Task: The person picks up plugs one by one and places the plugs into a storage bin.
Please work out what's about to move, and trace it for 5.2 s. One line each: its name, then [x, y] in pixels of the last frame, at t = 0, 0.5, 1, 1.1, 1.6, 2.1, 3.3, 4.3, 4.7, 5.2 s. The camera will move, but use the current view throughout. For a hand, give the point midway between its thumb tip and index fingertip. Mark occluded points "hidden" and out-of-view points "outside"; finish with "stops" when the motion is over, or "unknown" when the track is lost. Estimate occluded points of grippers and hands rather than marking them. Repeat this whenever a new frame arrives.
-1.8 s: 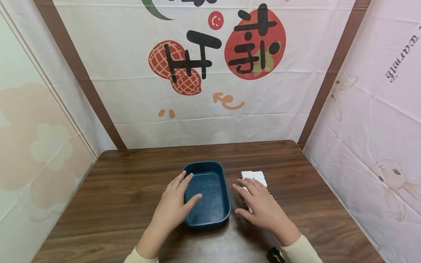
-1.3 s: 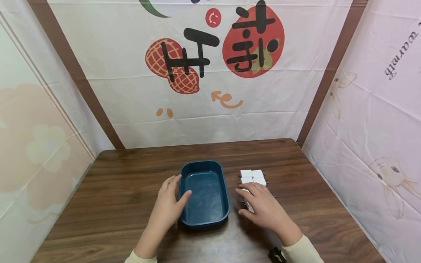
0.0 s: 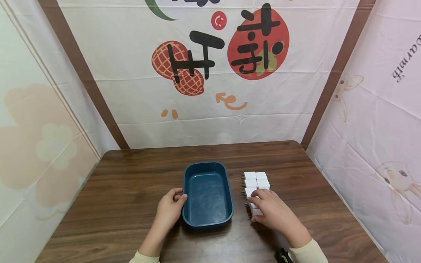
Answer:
white plug adapter: [256, 210] [256, 210] [257, 214] [257, 214] [257, 213] [256, 212] [250, 203] [231, 198] [227, 199] [219, 200]
right hand: [241, 209] [246, 211] [246, 214] [246, 214] [246, 213] [245, 212] [239, 203] [221, 198] [216, 199] [208, 201]

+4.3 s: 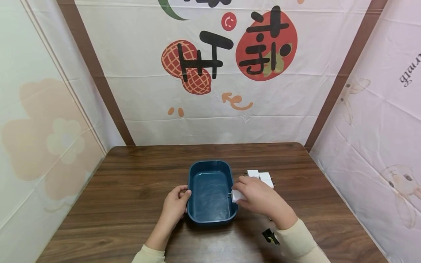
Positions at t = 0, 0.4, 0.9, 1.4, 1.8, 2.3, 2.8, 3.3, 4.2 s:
white plug adapter: [237, 196] [233, 196] [225, 198] [217, 198] [213, 199] [209, 202] [207, 205] [205, 208] [202, 212]
right hand: [226, 196] [221, 196] [214, 198] [205, 199] [201, 200] [197, 202] [195, 205] [193, 208] [191, 212]

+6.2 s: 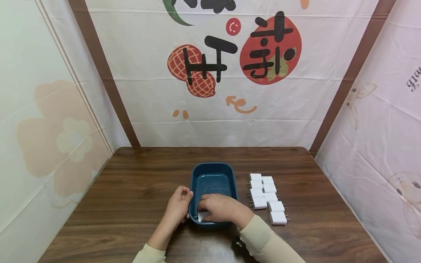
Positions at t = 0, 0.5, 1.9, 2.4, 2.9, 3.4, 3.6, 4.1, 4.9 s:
right hand: [192, 216] [193, 208] [225, 182] [236, 191] [241, 198] [246, 202] stops

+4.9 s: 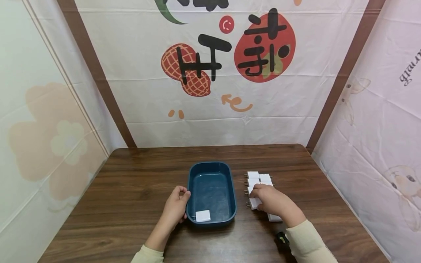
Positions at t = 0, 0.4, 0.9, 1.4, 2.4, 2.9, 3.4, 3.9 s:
white plug adapter: [255, 203] [255, 204] [255, 201] [252, 196] [237, 190] [231, 190] [226, 190] [220, 190]
right hand: [246, 203] [246, 203] [246, 201] [243, 196] [227, 190] [221, 190] [216, 190] [209, 190]

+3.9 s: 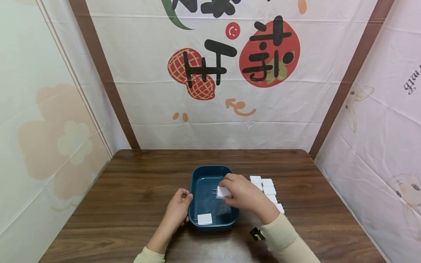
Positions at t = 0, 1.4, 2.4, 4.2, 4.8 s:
white plug adapter: [223, 192] [209, 200] [205, 206] [205, 210] [204, 210]
right hand: [212, 192] [198, 201] [196, 205] [194, 209] [195, 209]

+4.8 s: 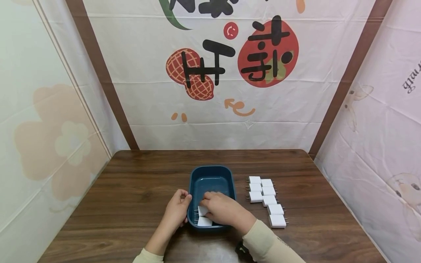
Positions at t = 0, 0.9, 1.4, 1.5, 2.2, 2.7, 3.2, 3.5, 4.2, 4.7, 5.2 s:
right hand: [194, 210] [200, 204] [208, 198] [211, 196] [225, 187] [233, 189] [237, 195] [241, 198] [243, 197] stops

